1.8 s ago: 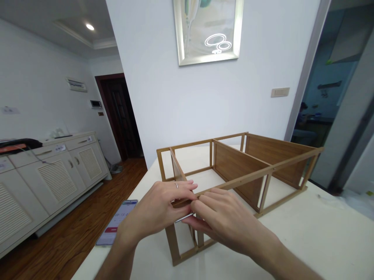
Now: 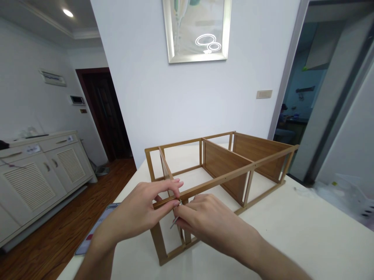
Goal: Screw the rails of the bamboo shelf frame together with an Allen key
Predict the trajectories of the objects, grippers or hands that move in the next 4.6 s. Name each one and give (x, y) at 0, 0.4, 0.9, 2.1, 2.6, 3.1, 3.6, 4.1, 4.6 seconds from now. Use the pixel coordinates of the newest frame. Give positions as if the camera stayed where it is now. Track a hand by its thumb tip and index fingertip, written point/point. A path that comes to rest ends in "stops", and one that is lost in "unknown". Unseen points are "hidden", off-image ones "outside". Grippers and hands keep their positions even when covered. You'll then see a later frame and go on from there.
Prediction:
silver Allen key: (175, 220) (170, 211) hidden (189, 208) (178, 207) (173, 215) hidden hidden hidden
left hand: (177, 200)/(179, 200) (172, 198)/(185, 187) (179, 201)/(184, 207) (174, 202)/(180, 196) (173, 203)/(182, 195) (180, 201)/(182, 206) (170, 203)/(181, 204) (170, 209)/(185, 189) (164, 186)/(183, 181)
right hand: (180, 218)/(185, 223) (171, 205)/(175, 206) (178, 198)/(170, 187) (200, 210)/(203, 222) (171, 213)/(173, 235) (166, 227)/(172, 239) (170, 222)/(169, 229) (166, 220)/(165, 228) (164, 199)/(161, 203)

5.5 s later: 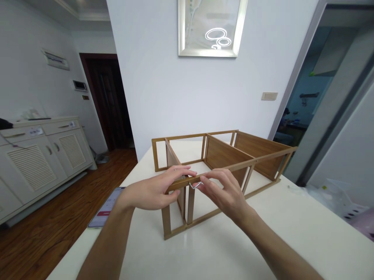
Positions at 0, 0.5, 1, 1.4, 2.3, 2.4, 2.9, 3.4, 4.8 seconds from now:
silver Allen key: (197, 185) (190, 186) (182, 194) (184, 194) (190, 190) (190, 189) (194, 187) (198, 183) (187, 190)
left hand: (177, 191)/(199, 174) (175, 190)/(197, 175) (182, 188)/(193, 182) (186, 189)/(190, 189) (182, 170)/(197, 173) (180, 169)/(196, 170) (185, 186)/(187, 169) (182, 184)/(185, 164) (184, 182)/(184, 167)
right hand: (202, 184)/(200, 181) (192, 192)/(198, 206) (189, 183)/(178, 203) (179, 197)/(177, 208) (179, 190)/(180, 197) (178, 185)/(179, 191) (204, 171)/(199, 182) (198, 187)/(201, 180) (183, 197)/(190, 211)

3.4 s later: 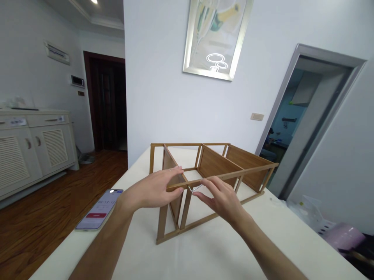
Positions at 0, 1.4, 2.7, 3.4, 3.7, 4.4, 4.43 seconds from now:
silver Allen key: (196, 187) (185, 193) (187, 190) (188, 189) (188, 189) (188, 196) (189, 195)
left hand: (182, 187)/(184, 170) (184, 185)/(184, 172) (182, 185)/(187, 176) stops
right hand: (196, 190)/(199, 184) (182, 199)/(187, 213) (184, 191)/(182, 205) (186, 190)/(183, 206) (185, 189)/(184, 205) (182, 201)/(184, 206) (183, 201)/(184, 206)

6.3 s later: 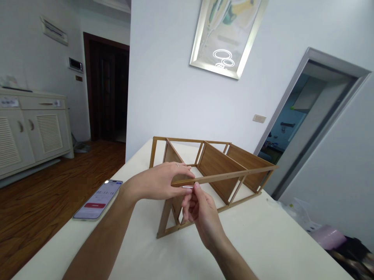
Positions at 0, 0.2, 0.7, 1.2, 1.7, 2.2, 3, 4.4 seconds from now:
silver Allen key: (188, 187) (189, 186) (188, 185) (186, 185) hidden hidden (202, 187) (197, 185)
left hand: (192, 190)/(196, 179) (192, 191)/(195, 178) (187, 187)/(195, 177) (189, 181)/(194, 173) (184, 183)/(193, 175) (178, 191)/(193, 174) (188, 192)/(197, 177) (189, 190)/(199, 180)
right hand: (195, 180)/(183, 202) (194, 182)/(188, 200) (182, 187)/(195, 186) (181, 186)/(191, 185) (182, 185)/(192, 191) (196, 174)/(198, 188) (210, 176)/(209, 182) (197, 190)/(204, 205)

